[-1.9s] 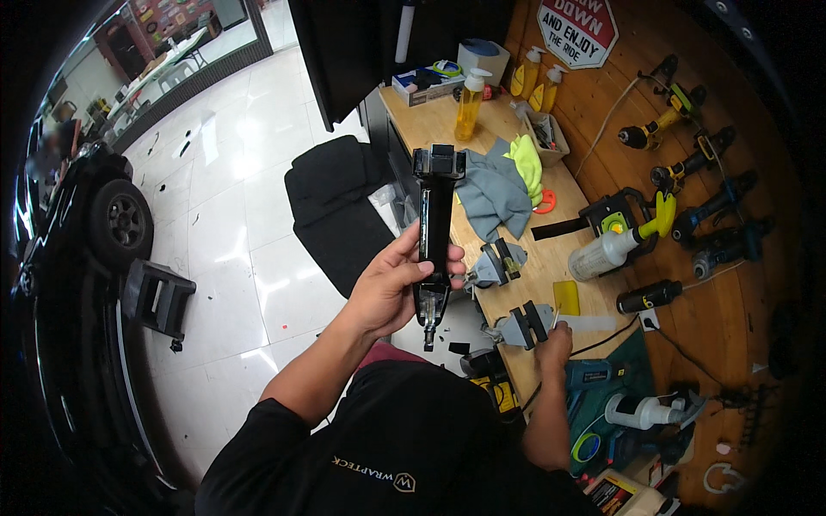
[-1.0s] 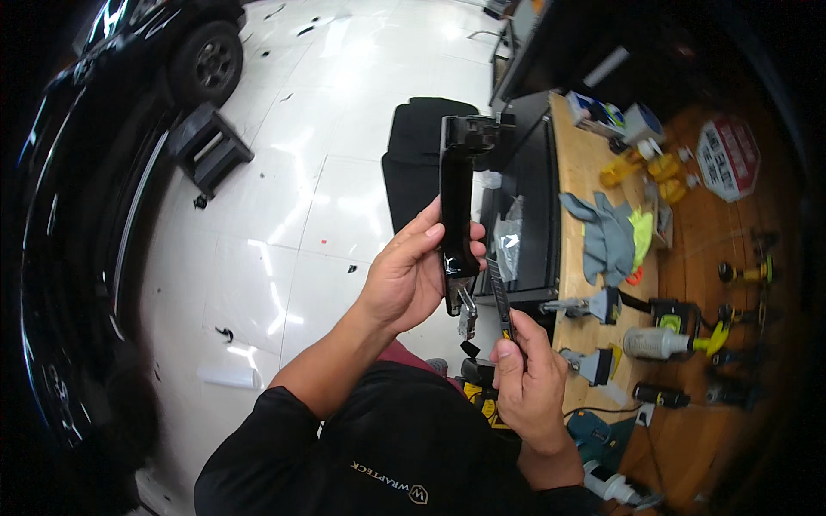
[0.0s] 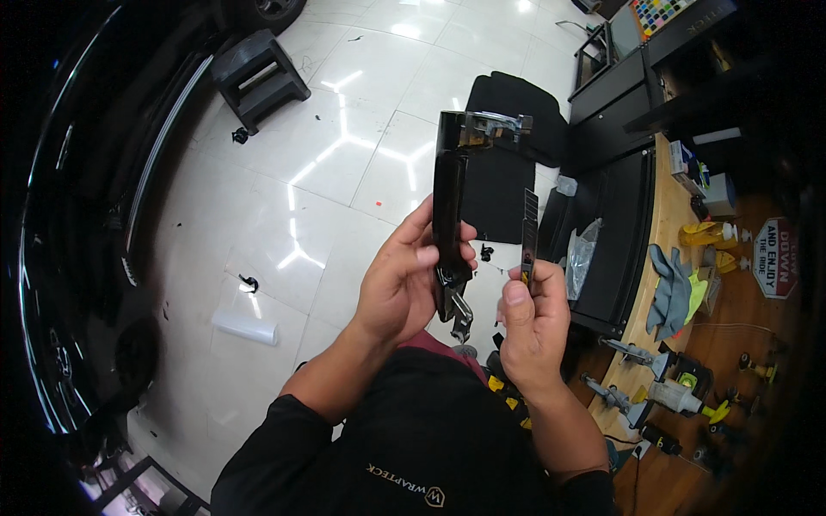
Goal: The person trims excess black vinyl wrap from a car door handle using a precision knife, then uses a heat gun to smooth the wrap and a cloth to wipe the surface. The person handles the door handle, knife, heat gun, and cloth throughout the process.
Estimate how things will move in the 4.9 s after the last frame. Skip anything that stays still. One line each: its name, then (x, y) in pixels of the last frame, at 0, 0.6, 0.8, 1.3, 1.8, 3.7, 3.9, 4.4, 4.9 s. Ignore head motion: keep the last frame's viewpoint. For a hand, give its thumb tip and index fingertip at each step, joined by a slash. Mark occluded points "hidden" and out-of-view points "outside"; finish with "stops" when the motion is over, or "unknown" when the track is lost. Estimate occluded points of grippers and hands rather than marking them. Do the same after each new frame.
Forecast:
black car door handle: (449, 217) (471, 208) (482, 209) (613, 279) (670, 336) (594, 395) (629, 416) (643, 431) (655, 413)
snap-off precision knife: (528, 252) (504, 302) (532, 310) (655, 403) hidden (628, 399) stops
teal Makita heat gun: (606, 462) (606, 462) (606, 462) (606, 462) (606, 462) outside outside outside outside
left hand: (432, 253)/(444, 192) (446, 241)/(479, 195) (461, 229)/(487, 198) (612, 301)/(616, 266) (668, 346)/(666, 331) (646, 386)/(652, 372) (656, 410)/(652, 401) (661, 423)/(652, 416) (668, 404)/(660, 403)
right hand: (509, 290)/(512, 276) (505, 344)/(518, 299) (538, 344)/(547, 315) (640, 408)/(644, 404) (619, 405)/(627, 398) (521, 512)/(511, 500) outside/(501, 515) outside outside/(532, 514)

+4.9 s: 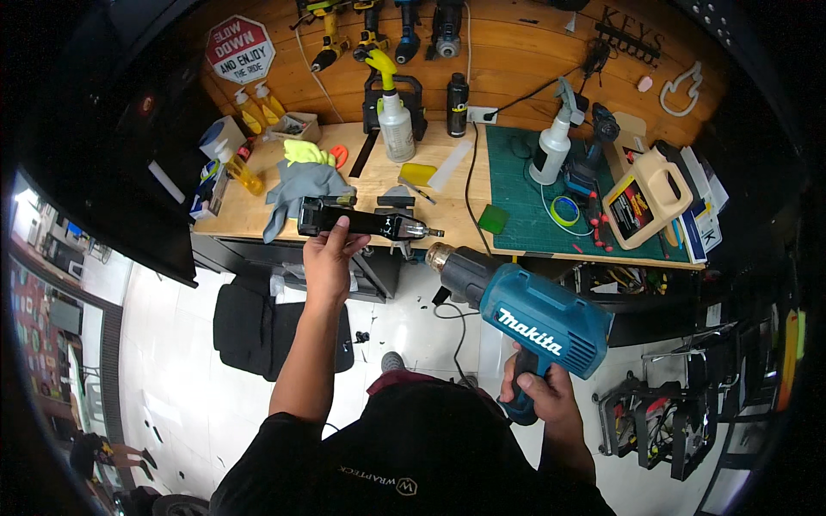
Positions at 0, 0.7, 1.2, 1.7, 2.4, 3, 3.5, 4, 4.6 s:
black car door handle: (364, 223) (359, 251) (345, 277) (325, 287) (287, 286) (320, 262) (372, 241) (298, 254) (275, 254)
teal Makita heat gun: (532, 313) (504, 302) (449, 282) (416, 272) (456, 217) (494, 197) (483, 187) stops
left hand: (344, 217)/(351, 223) (349, 243)/(355, 245) (344, 272)/(349, 269) (322, 285)/(326, 280) (280, 280)/(288, 280) (314, 251)/(328, 254) (369, 233)/(380, 235) (300, 247)/(315, 248) (277, 271)/(300, 269)
right hand: (519, 376)/(517, 345) (494, 370)/(487, 335) (447, 352)/(442, 322) (418, 340)/(414, 314) (473, 270)/(457, 263) (518, 221)/(520, 200) (382, 205)/(382, 161) (290, 213)/(288, 206) (267, 221)/(264, 207)

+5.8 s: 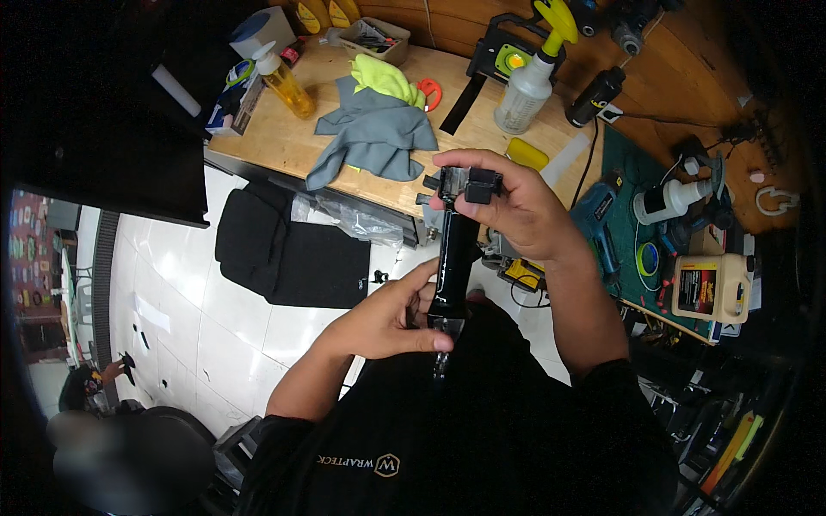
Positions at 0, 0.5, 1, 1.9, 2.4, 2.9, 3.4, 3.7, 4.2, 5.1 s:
black car door handle: (453, 264) (394, 264) (424, 235) (480, 168) (498, 310) (321, 411) (275, 429) (317, 407) (370, 325) (308, 390)
grey microfiber cloth: (370, 134) (370, 134) (370, 134) (492, 223) (382, 243) (274, 423) (277, 441) (293, 432) (395, 355) (332, 425)
left hand: (452, 328)/(458, 272) (391, 320)/(415, 284) (374, 212)/(377, 211) (492, 200)/(487, 192) (344, 258)/(346, 250) (245, 414)/(252, 393) (245, 411)/(254, 401) (276, 394)/(290, 383) (357, 324)/(356, 302) (322, 416)/(335, 402)
right hand: (457, 204)/(438, 162) (387, 215)/(375, 163) (428, 212)/(423, 199) (498, 207)/(473, 198) (483, 321)/(460, 291) (319, 419)/(297, 385) (290, 437)/(254, 403) (317, 415)/(289, 371) (396, 336)/(377, 297) (278, 380)/(266, 354)

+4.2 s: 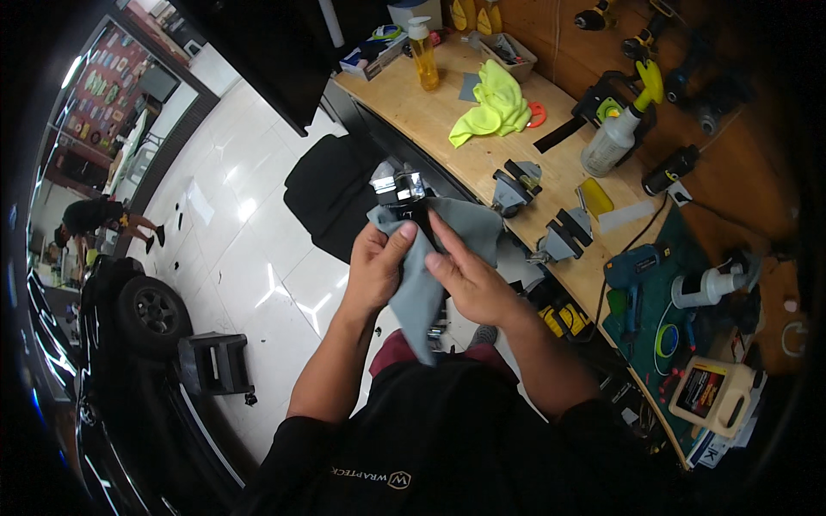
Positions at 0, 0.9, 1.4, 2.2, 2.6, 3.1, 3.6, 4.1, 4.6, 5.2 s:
black car door handle: (418, 239) (329, 278) (352, 270) (399, 281) (366, 262) (328, 234) (376, 250) (442, 306) (340, 212) (299, 191)
grey microfiber cloth: (426, 273) (343, 329) (354, 341) (417, 324) (428, 287) (366, 250) (427, 229) (465, 299) (412, 274) (388, 269)
left hand: (411, 227)/(416, 216) (326, 309)/(345, 304) (343, 316)/(361, 313) (410, 303)/(424, 293) (363, 262)/(383, 258) (316, 228)/(344, 229) (374, 250)/(389, 232) (452, 318)/(446, 267) (342, 218)/(352, 198) (303, 197)/(309, 181)
right hand: (436, 255)/(433, 225) (309, 257)/(311, 234) (337, 227)/(338, 228) (407, 280)/(393, 265) (434, 262)/(424, 254) (329, 247)/(343, 226) (411, 245)/(397, 235) (459, 261)/(449, 256) (397, 242)/(389, 222) (368, 212)/(354, 220)

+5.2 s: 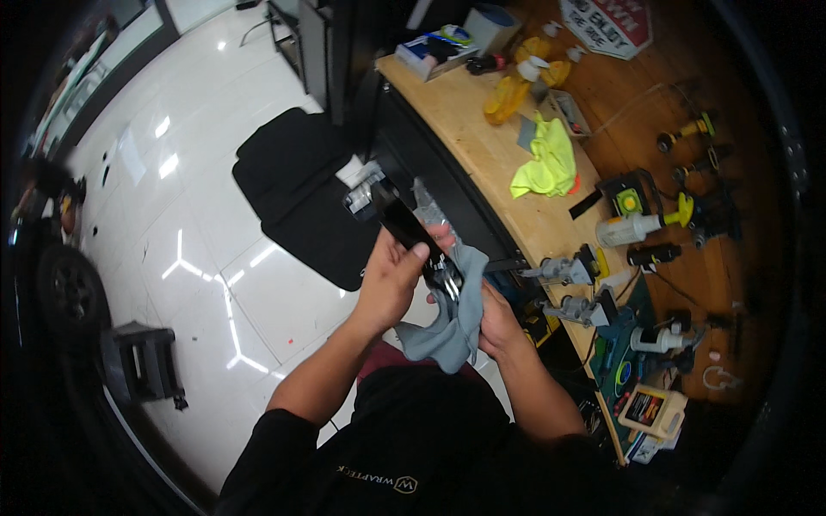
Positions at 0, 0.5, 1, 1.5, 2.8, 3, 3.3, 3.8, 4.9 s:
black car door handle: (408, 232) (444, 226) (531, 246) (550, 236) (532, 396) (485, 414) (418, 434) (404, 447) (426, 406)
teal Makita heat gun: (614, 333) (614, 333) (614, 333) (614, 333) (657, 344) (669, 397) (554, 467) (558, 479) (594, 412)
grey microfiber cloth: (452, 320) (510, 290) (583, 192) stops
left hand: (425, 248)/(421, 221) (446, 224)/(454, 229) (543, 253)/(536, 238) (523, 254)/(520, 222) (531, 420)/(527, 389) (485, 435)/(483, 406) (418, 452)/(417, 426) (404, 463)/(405, 438) (434, 426)/(418, 408)
right hand: (476, 273)/(448, 274) (550, 260)/(539, 269) (613, 208)/(605, 192) (554, 301)/(559, 273) (639, 362)/(644, 348) (639, 418)/(641, 400) (541, 491)/(547, 469) (543, 506)/(545, 479) (587, 450)/(578, 430)

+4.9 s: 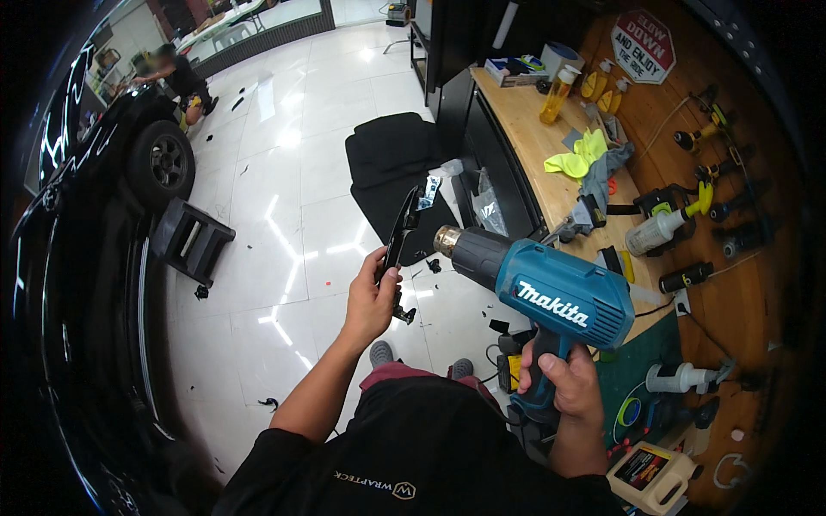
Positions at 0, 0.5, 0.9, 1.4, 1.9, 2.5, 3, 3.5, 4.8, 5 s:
black car door handle: (396, 248) (374, 249) (381, 256) (380, 259) (381, 264) (377, 274) (382, 288) (375, 291) (377, 281) (355, 267)
teal Makita heat gun: (555, 289) (526, 274) (528, 273) (521, 268) (515, 268) (532, 277) (548, 298) (511, 308) (506, 303) (513, 306)
left hand: (393, 272)/(390, 252) (370, 273)/(372, 254) (380, 278)/(381, 252) (370, 264)/(381, 257) (363, 263)/(382, 260) (356, 257)/(387, 268) (365, 260)/(389, 288) (345, 270)/(384, 287) (382, 285)/(388, 277) (349, 259)/(360, 253)
right hand: (542, 356)/(537, 328) (523, 341)/(511, 318) (529, 339)/(516, 319) (526, 332)/(512, 320) (520, 331)/(508, 318) (534, 340)/(520, 320) (547, 358)/(533, 336) (510, 375)/(504, 346) (496, 370)/(495, 345) (510, 372)/(504, 351)

